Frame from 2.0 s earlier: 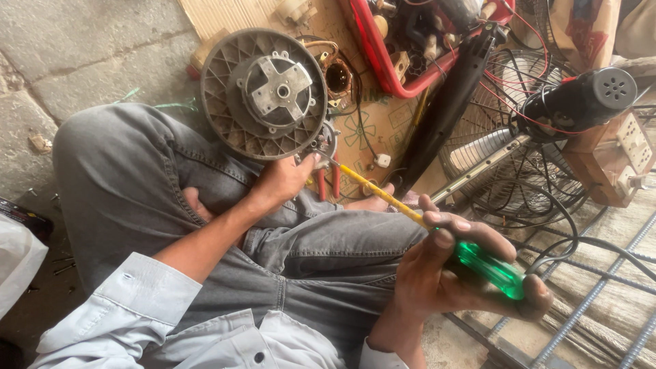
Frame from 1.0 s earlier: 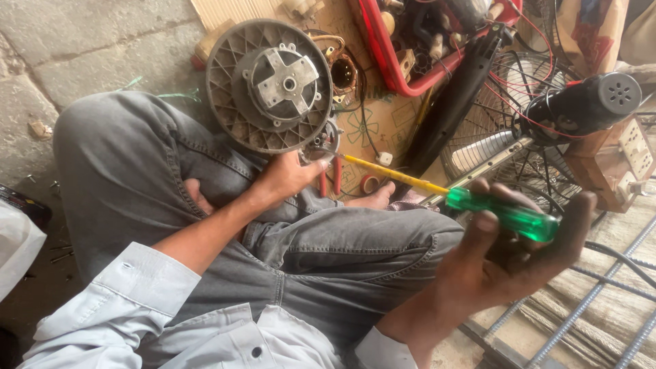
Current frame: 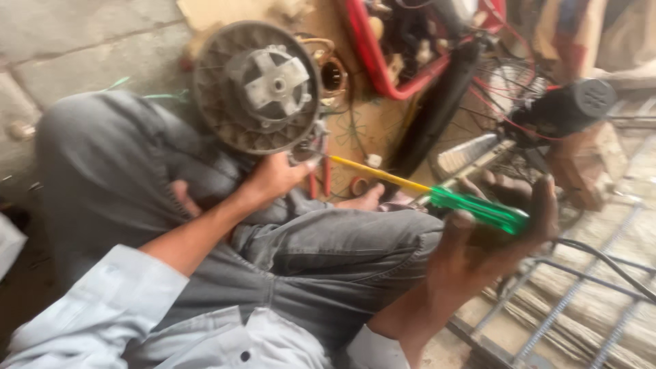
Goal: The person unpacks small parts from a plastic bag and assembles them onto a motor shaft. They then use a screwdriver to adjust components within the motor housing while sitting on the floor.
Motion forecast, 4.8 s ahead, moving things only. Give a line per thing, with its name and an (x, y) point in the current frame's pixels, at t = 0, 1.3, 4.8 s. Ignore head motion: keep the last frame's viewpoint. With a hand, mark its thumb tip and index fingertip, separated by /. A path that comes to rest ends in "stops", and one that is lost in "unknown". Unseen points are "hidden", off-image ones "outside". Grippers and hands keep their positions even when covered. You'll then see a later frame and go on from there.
green-handled screwdriver with yellow shaft: (424, 189) (414, 188) (416, 173)
small round metal motor end cover: (310, 144) (298, 140) (299, 132)
left hand: (313, 161)/(314, 145) (303, 164)/(304, 149) (294, 117)/(290, 96)
right hand: (468, 200)/(547, 184) (428, 188)/(503, 198) (450, 175)/(537, 191)

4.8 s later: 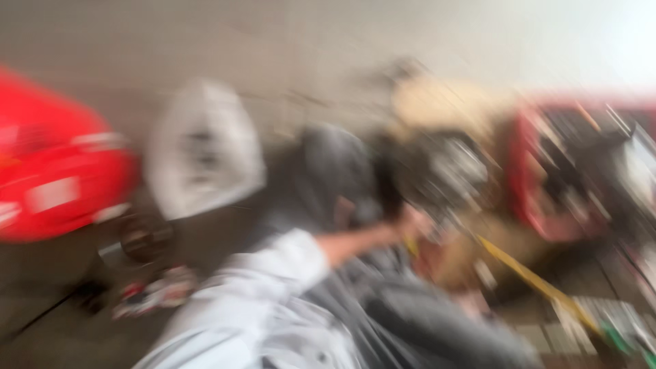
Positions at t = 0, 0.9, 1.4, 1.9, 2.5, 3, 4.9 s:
green-handled screwdriver with yellow shaft: (559, 299) (549, 311) (430, 228) (82, 128) (78, 158) (21, 259) (75, 173)
small round metal motor end cover: (436, 223) (432, 230) (437, 221) (407, 243) (401, 245) (401, 246) hidden
left hand: (439, 210)/(441, 194) (434, 217)/(437, 212) (444, 218)/(447, 201) (416, 225)/(425, 201) (420, 239)/(432, 215) (422, 242)/(435, 212) (413, 229)/(429, 211)
right hand: (602, 315)/outside (595, 342)/outside (436, 197)/(487, 238) (123, 126)/(168, 120) (120, 171)/(147, 169) (78, 315)/(36, 368) (144, 257)/(122, 253)

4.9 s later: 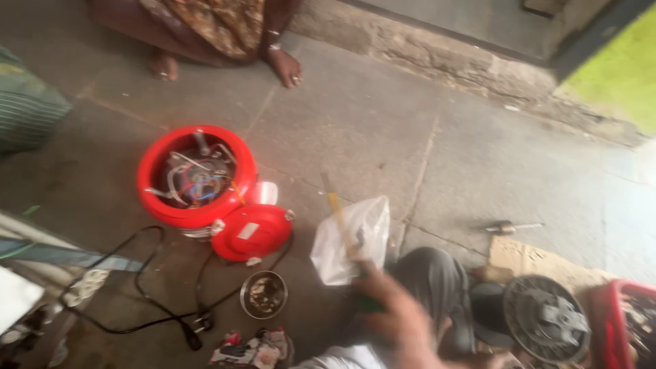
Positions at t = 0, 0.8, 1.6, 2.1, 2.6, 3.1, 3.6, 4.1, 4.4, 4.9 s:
green-handled screwdriver with yellow shaft: (351, 244) outside outside outside outside outside outside outside outside outside
left hand: outside/(538, 364) outside outside outside outside outside outside outside outside outside
right hand: (362, 313)/(371, 303) outside outside outside outside outside outside outside outside outside

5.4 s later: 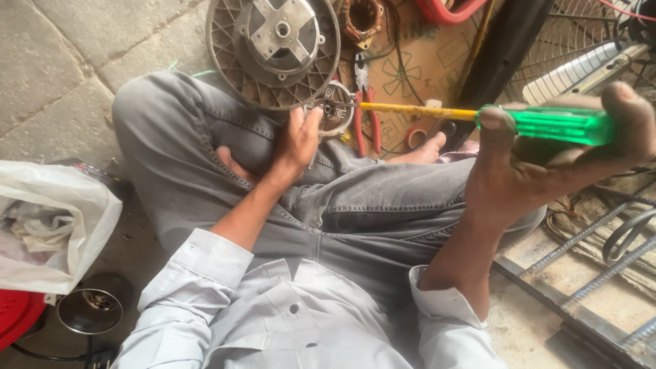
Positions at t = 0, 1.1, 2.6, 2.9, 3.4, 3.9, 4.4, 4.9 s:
green-handled screwdriver with yellow shaft: (474, 116) (486, 105) (462, 112) (466, 109) (463, 117) (455, 129) (454, 113) (458, 106)
left hand: (317, 109)/(319, 110) (318, 107)/(323, 96) (320, 107)/(326, 105) (320, 107)/(328, 103) (319, 114)/(327, 107) (323, 110)/(321, 105) stops
right hand: (510, 102)/(619, 119) (516, 111)/(612, 133) (498, 113)/(593, 133) (505, 107)/(577, 118) (488, 120)/(579, 136) (476, 120)/(588, 145) (488, 121)/(592, 131) (490, 110)/(591, 123)

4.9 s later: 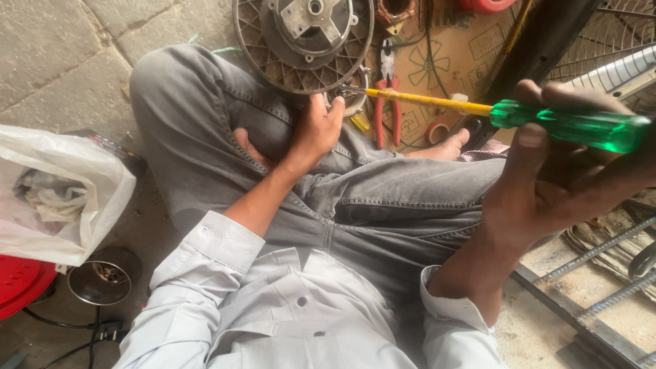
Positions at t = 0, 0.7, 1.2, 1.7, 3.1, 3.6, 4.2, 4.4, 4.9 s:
green-handled screwdriver with yellow shaft: (490, 111) (494, 116) (505, 115) (502, 106) (500, 97) (499, 95) (493, 98) (493, 98) (486, 94)
left hand: (341, 99)/(335, 98) (343, 100)/(336, 93) (345, 100)/(336, 94) (344, 97)/(336, 94) (343, 95)/(334, 90) (342, 95)/(333, 84) (341, 95)/(332, 88) (341, 95)/(332, 82) (341, 94)/(330, 92)
right hand: (524, 117)/(643, 143) (534, 120)/outside (554, 111)/outside (567, 108)/(650, 106) (558, 100)/outside (549, 98)/outside (545, 96)/outside (541, 93)/outside (517, 97)/outside

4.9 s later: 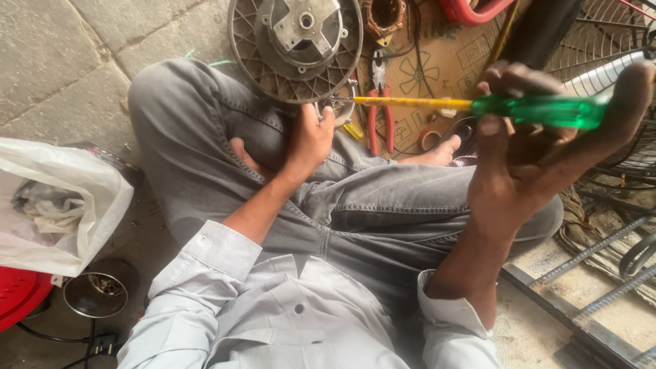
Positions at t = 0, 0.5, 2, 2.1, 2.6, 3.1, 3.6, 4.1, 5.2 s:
green-handled screwdriver with yellow shaft: (466, 105) (460, 105) (461, 158) (460, 159) (453, 144) (460, 144) (464, 135) (460, 139) (474, 153)
left hand: (332, 106)/(322, 104) (330, 105)/(322, 99) (336, 112)/(329, 101) (337, 113)/(327, 94) (336, 114)/(326, 92) (334, 114)/(325, 94) (333, 114)/(326, 90) (332, 113)/(326, 94) (342, 107)/(336, 100)
right hand: (496, 107)/(627, 118) (474, 104)/(586, 106) (504, 166)/(607, 200) (501, 168)/(604, 202) (468, 147)/(587, 167) (486, 141)/(589, 154) (481, 137)/(580, 149) (478, 136)/(563, 147) (518, 160)/(617, 193)

